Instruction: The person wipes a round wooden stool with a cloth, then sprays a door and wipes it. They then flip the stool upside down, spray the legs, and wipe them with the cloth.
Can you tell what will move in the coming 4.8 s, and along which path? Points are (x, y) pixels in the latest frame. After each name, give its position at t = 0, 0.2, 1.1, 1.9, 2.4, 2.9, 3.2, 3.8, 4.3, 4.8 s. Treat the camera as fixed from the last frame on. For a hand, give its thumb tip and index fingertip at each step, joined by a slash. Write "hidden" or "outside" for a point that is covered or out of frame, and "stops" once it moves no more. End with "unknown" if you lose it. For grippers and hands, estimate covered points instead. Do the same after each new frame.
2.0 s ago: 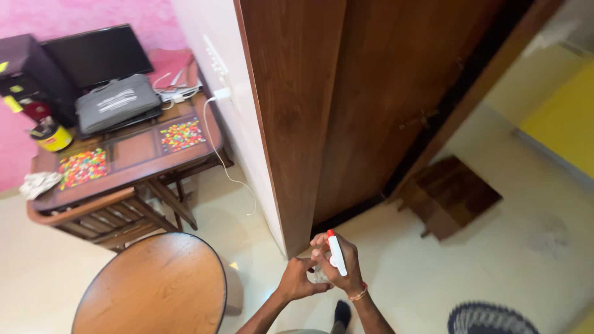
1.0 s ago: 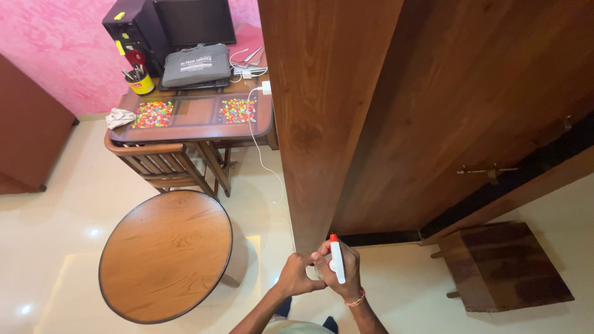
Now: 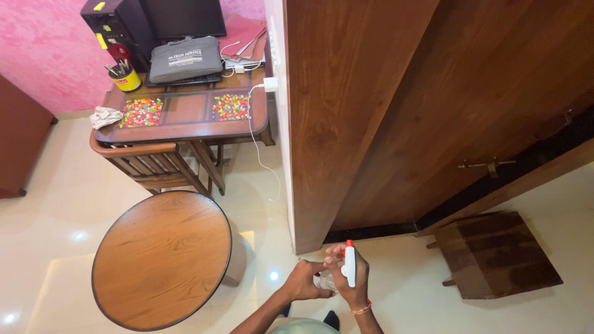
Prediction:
clear spray bottle with white and red trigger: (335, 275) (334, 273) (320, 270) (269, 272) (217, 319) outside outside outside outside (30, 116)
left hand: (332, 295)/(332, 271) (327, 286)/(332, 258) (306, 282)/(314, 253) (262, 293)/(273, 261) outside/(220, 301) outside outside outside outside (4, 128)/(21, 108)
right hand: (328, 258)/(334, 255) (325, 261)/(335, 260) (299, 261)/(313, 251) (252, 289)/(281, 256) outside/(227, 310) outside outside/(81, 332) outside outside/(12, 173) (34, 128)/(47, 113)

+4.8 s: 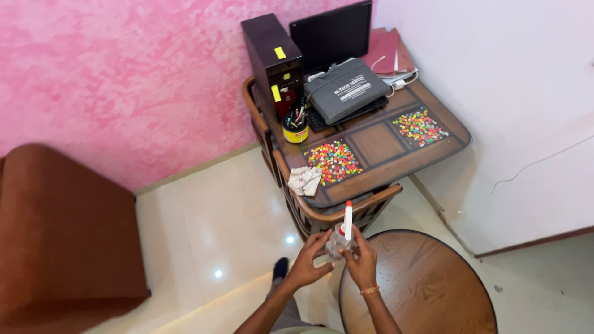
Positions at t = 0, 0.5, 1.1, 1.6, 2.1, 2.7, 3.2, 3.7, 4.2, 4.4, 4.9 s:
clear spray bottle with white and red trigger: (341, 237) (333, 187) (339, 180) (343, 184) stops
white striped cloth: (304, 180) (304, 180) (304, 180) (306, 193) (299, 197) (306, 215) (341, 274) (351, 322) outside outside outside
left hand: (334, 266)/(330, 230) (321, 203)/(325, 176) (315, 191)/(325, 172) (296, 183)/(298, 170) (297, 188)/(296, 188) (302, 206)/(302, 205) (336, 264)/(337, 261) (354, 308)/(355, 307) (357, 321)/(358, 319) (367, 333)/(366, 331) outside
right hand: (341, 248)/(353, 223) (333, 193)/(346, 175) (334, 186)/(351, 172) (320, 208)/(331, 203) (300, 198)/(306, 195) (309, 219)/(320, 214) (344, 289)/(350, 277) outside/(361, 324) outside outside outside

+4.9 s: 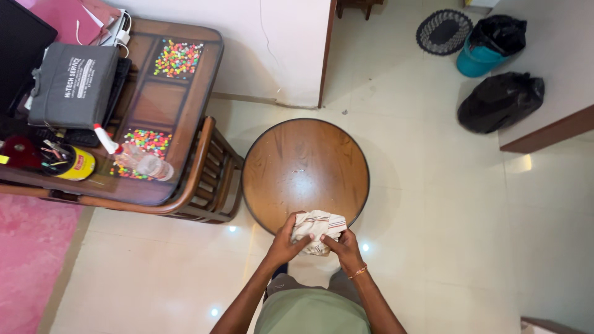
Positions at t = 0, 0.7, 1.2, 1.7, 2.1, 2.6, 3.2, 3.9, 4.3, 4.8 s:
white striped cloth: (317, 230) (419, 187) (441, 117) (445, 50) outside outside outside outside outside outside
left hand: (313, 235)/(307, 216) (410, 199)/(403, 173) (433, 129)/(425, 107) (435, 64)/(423, 46) (419, 12)/outside outside outside outside outside outside
right hand: (323, 238)/(324, 225) (417, 193)/(416, 182) (436, 125)/(435, 117) (439, 63)/(433, 61) (431, 4)/outside outside outside outside outside outside

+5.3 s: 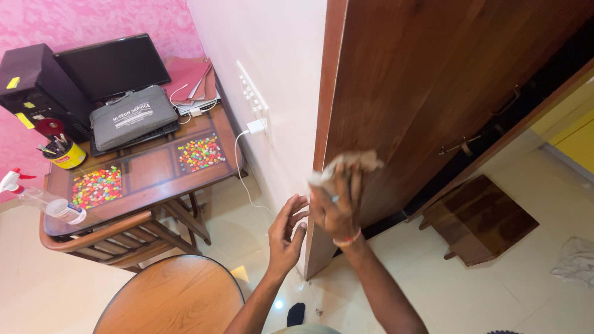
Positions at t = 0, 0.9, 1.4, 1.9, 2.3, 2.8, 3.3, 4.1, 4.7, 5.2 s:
white striped cloth: (345, 170) (355, 159) (348, 193) (385, 134) (359, 137) (376, 147) (352, 186) (367, 176) (362, 148) (352, 191)
left hand: (303, 224)/(296, 195) (305, 225)/(303, 196) (307, 206)/(309, 184) (305, 204)/(306, 184) (306, 206)/(309, 186) (307, 203)/(309, 185) (308, 204)/(311, 185) stops
right hand: (313, 192)/(311, 181) (323, 190)/(319, 169) (324, 213)/(332, 193) (363, 156)/(376, 125) (328, 172)/(325, 151) (355, 167)/(362, 144) (338, 202)/(332, 190) (349, 195)/(350, 178) (340, 174)/(332, 159) (333, 205)/(345, 186)

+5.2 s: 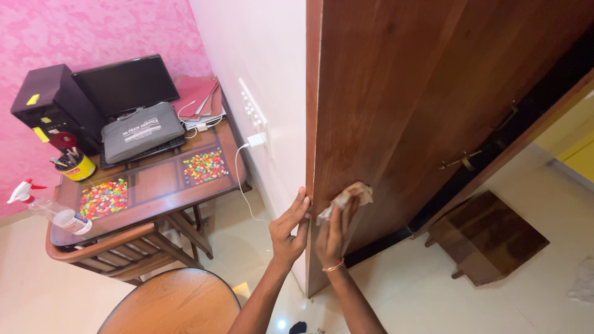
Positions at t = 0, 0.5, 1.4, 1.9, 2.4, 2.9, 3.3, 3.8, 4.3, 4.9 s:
white striped cloth: (346, 199) (377, 158) (389, 143) (369, 166) (349, 209) (365, 146) (349, 195) (340, 165) (360, 187) (348, 248)
left hand: (303, 216)/(307, 197) (302, 216)/(307, 198) (298, 217)/(307, 197) (300, 217)/(309, 197) (298, 218)/(308, 197) (299, 218)/(309, 196) (297, 217)/(304, 192) (299, 220)/(304, 192) (299, 221)/(304, 193) (292, 251)/(295, 223)
right hand: (328, 214)/(340, 195) (359, 178)/(376, 157) (367, 166)/(376, 141) (344, 187)/(352, 167) (335, 224)/(333, 212) (341, 172)/(338, 153) (337, 210)/(332, 200) (319, 188)/(313, 175) (348, 203)/(360, 182) (369, 257)/(370, 226)

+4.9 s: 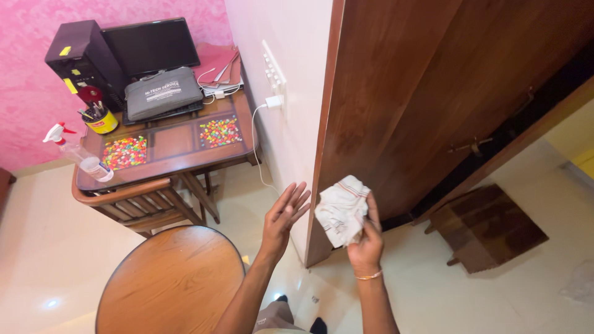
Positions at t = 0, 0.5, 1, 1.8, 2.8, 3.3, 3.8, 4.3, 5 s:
white striped cloth: (343, 211) (319, 289) outside outside outside (4, 276) (75, 191) (79, 183) (79, 183)
left hand: (291, 206)/(295, 184) (222, 267)/(246, 246) (152, 326)/(187, 308) outside outside outside/(6, 258) (66, 191)/(70, 181) (52, 189)/(49, 176) (111, 310)/(106, 287)
right hand: (362, 219)/(365, 192) (344, 301)/(345, 276) outside outside outside (10, 281)/(29, 264) (77, 197)/(89, 184) (92, 211)/(103, 200) outside

